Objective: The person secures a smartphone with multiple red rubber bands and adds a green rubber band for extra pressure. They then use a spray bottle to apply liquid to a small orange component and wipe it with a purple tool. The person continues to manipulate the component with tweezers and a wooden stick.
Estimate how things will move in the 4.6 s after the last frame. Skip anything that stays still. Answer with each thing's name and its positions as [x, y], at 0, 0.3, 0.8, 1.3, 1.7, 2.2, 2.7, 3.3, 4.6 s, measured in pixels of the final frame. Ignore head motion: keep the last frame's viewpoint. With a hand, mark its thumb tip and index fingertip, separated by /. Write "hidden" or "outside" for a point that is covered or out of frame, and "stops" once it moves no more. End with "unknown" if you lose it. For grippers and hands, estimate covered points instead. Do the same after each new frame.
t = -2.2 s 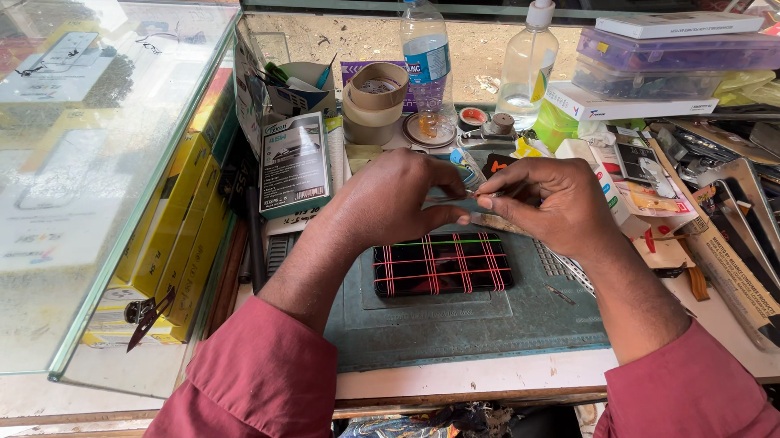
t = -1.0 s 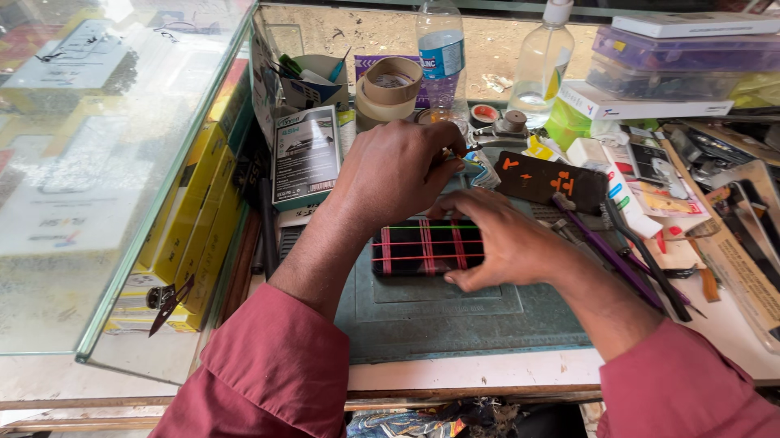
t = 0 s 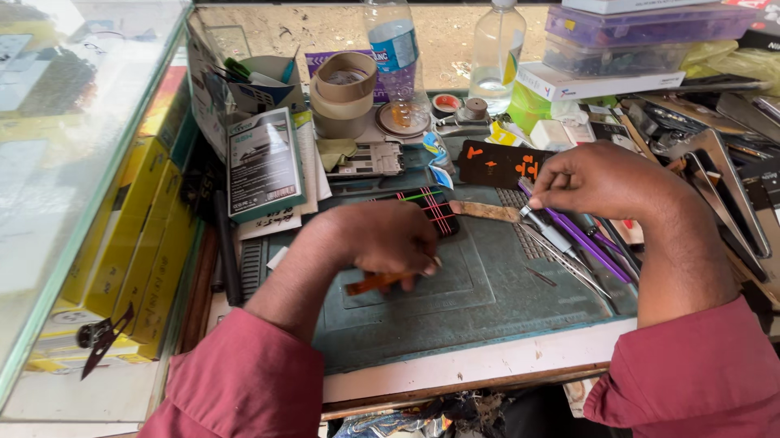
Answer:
orange flex cable: [380, 281] [366, 262] [460, 220] [465, 208] [464, 210] [473, 211] hidden hidden [472, 176]
left hand: [432, 269]/[421, 275] [414, 248]/[405, 253] [458, 231]/[463, 228] [461, 209]/[472, 207] [459, 213]/[471, 207] [469, 219]/[473, 208] [466, 203]/[467, 192] [468, 197]/[470, 185] [468, 184]/[463, 122]
right hand: [531, 207]/[544, 200] [535, 223]/[553, 215] [520, 175]/[534, 166] [502, 169]/[508, 154] [506, 170]/[511, 157] [547, 229]/[559, 225] [525, 266]/[542, 264] [531, 276]/[541, 268] [495, 174]/[494, 163]

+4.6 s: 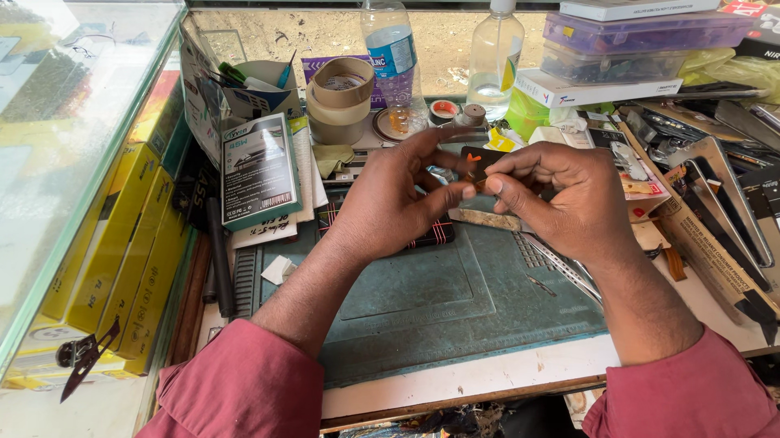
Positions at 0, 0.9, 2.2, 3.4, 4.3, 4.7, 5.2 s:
orange flex cable: [473, 185] [467, 176] [438, 181] [418, 161] stops
clear spray bottle: [496, 61] [496, 61] [496, 61] [490, 51] [513, 235] [506, 249] [501, 249]
purple toothbrush: [579, 243] [579, 243] [561, 182] [503, 29] [573, 180] [567, 183] [550, 194]
left hand: [469, 193]/[465, 131] [453, 172]/[450, 178] [464, 195]/[446, 184] [452, 166]/[430, 164] [457, 162]/[455, 157] [453, 157]/[460, 150] [456, 160]/[458, 158]
right hand: [496, 183]/[494, 172] [534, 150]/[533, 135] [545, 179]/[559, 167] [475, 62]/[523, 9] [524, 236]/[481, 120] [526, 236]/[474, 126] [492, 233]/[470, 133]

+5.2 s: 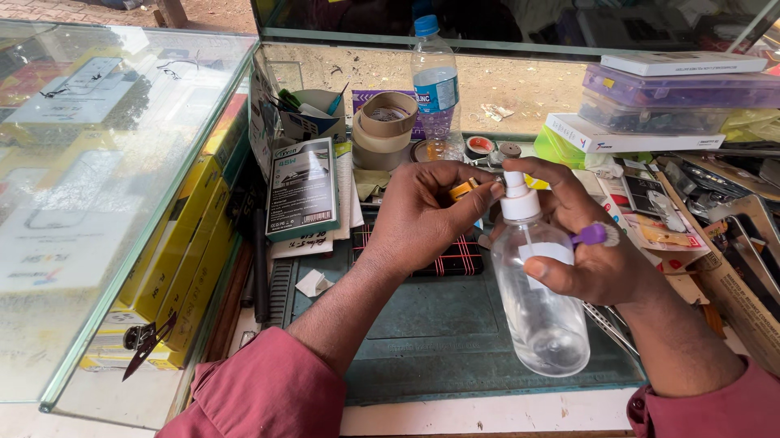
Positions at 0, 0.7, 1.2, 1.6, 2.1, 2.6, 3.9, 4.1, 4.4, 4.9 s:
orange flex cable: [462, 190] [461, 190] [462, 190] [463, 192] [461, 191] [459, 188] [500, 257] [490, 261] [504, 252] [513, 253]
clear spray bottle: [537, 282] [542, 282] [543, 282] [543, 284] [541, 284] [542, 284] [536, 102] stops
purple toothbrush: [591, 235] [584, 243] [580, 243] [582, 243] [579, 242] [582, 244] [625, 60] [544, 197] [571, 223] [578, 239]
left hand: [496, 194]/[498, 192] [495, 192]/[497, 188] [497, 193]/[500, 187] [498, 197]/[501, 189] [496, 196]/[499, 190] [494, 194]/[495, 188] [519, 277]/[520, 277] [506, 280]/[524, 279] [522, 273]/[518, 266] [532, 274]/[527, 258]
right hand: [529, 267]/[512, 169] [520, 267]/[514, 172] [519, 266]/[513, 172] [521, 266]/[516, 170] [519, 269]/[513, 175] [522, 273]/[516, 172] [560, 87]/[581, 63] [565, 222]/[542, 194] [564, 236]/[561, 209] [560, 250]/[567, 233]

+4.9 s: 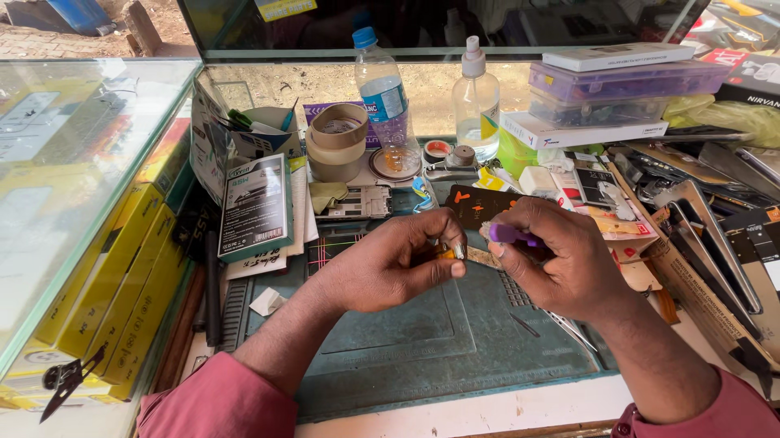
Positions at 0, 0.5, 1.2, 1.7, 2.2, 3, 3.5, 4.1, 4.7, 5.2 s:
orange flex cable: [446, 254] [446, 246] [444, 317] [449, 313] [445, 318] [444, 319] [441, 315] [436, 301] [443, 288] [458, 268]
purple toothbrush: [509, 235] [503, 230] [480, 310] [479, 308] [482, 309] [495, 289] [495, 285] [514, 257] [501, 255] [498, 260]
left hand: [465, 274]/[460, 259] [457, 246]/[476, 256] [466, 302]/[474, 322] [476, 300]/[478, 321] [475, 311]/[472, 335] [478, 303]/[469, 336] [476, 296]/[469, 330] [467, 278]/[465, 313] [460, 270]/[466, 299] [459, 285]/[460, 282]
right hand: [493, 247]/[498, 230] [526, 233]/[503, 232] [491, 300]/[515, 289] [490, 295]/[517, 287] [488, 305]/[511, 295] [496, 296]/[518, 288] [497, 292]/[516, 285] [520, 250]/[538, 257] [510, 248]/[521, 262] [509, 253]/[519, 266]

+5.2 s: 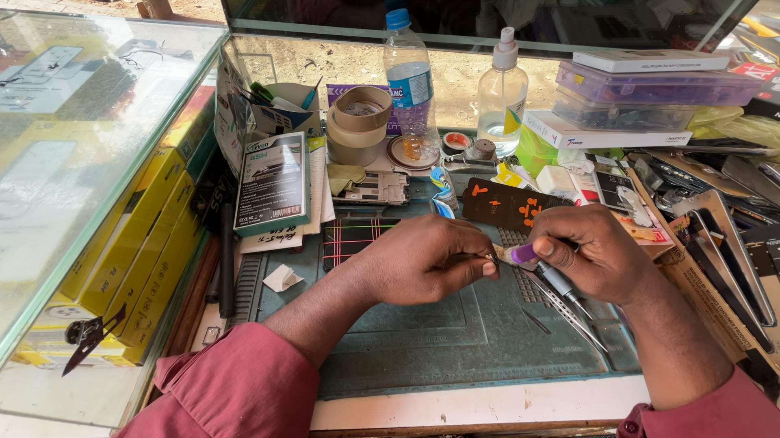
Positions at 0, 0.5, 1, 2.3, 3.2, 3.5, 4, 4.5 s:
purple toothbrush: [523, 254] [511, 251] [510, 244] [515, 243] [513, 240] [538, 223] [520, 231] [510, 232]
left hand: [486, 274]/[485, 272] [483, 261]/[482, 250] [485, 258]/[489, 243] [494, 260]/[490, 253] [493, 256]/[493, 247] [485, 244]/[499, 226] [483, 245]/[501, 225] [484, 246]/[493, 229]
right hand: [536, 248]/[542, 262] [526, 246]/[529, 257] [522, 241]/[536, 253] [532, 242]/[544, 252] [531, 240]/[550, 249] [551, 222]/[549, 232] [534, 228]/[539, 233] [523, 230]/[533, 231]

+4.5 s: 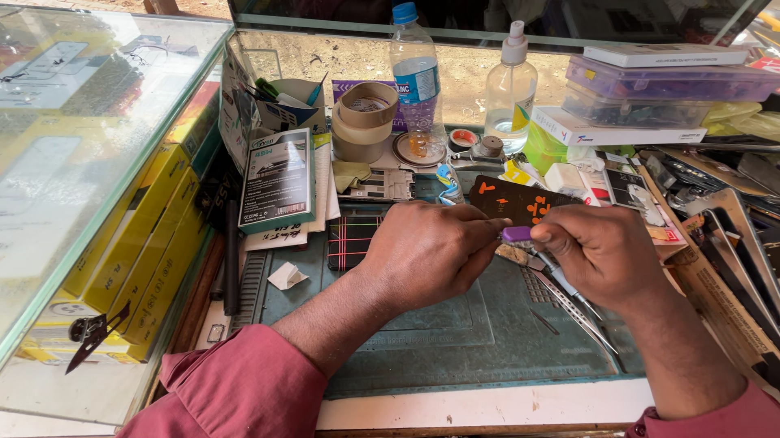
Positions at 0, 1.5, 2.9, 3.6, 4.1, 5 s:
purple toothbrush: [519, 234] [524, 231] [515, 245] [530, 218] [523, 235] [564, 267]
left hand: [494, 247]/[502, 230] [497, 251]/[496, 239] [491, 254]/[495, 245] [497, 244]/[482, 246] [502, 253]/[497, 243] [499, 290]/[522, 195]
right hand: [533, 232]/[543, 233] [534, 234]/[544, 235] [531, 245]/[553, 250] [546, 220]/[547, 230] [531, 250]/[526, 228] [513, 257]/[513, 264]

